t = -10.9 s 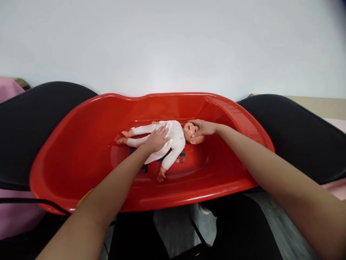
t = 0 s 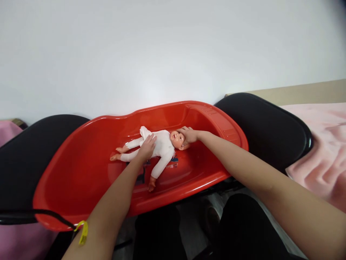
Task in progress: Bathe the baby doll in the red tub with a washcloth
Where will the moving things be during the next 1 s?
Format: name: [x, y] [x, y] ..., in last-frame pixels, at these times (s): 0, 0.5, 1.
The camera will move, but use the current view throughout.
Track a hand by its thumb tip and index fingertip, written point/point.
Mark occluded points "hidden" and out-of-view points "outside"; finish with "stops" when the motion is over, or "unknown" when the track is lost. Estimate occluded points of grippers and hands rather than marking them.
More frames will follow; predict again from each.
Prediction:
white washcloth: [145, 134] [124, 141] [160, 132]
left hand: [153, 142]/[156, 136] [135, 149]/[134, 139] [168, 147]/[168, 139]

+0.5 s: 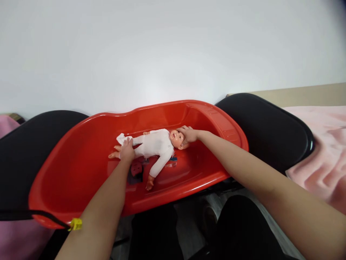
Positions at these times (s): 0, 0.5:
white washcloth: [123, 139] [159, 131]
left hand: [134, 147]/[134, 137] [167, 146]/[168, 138]

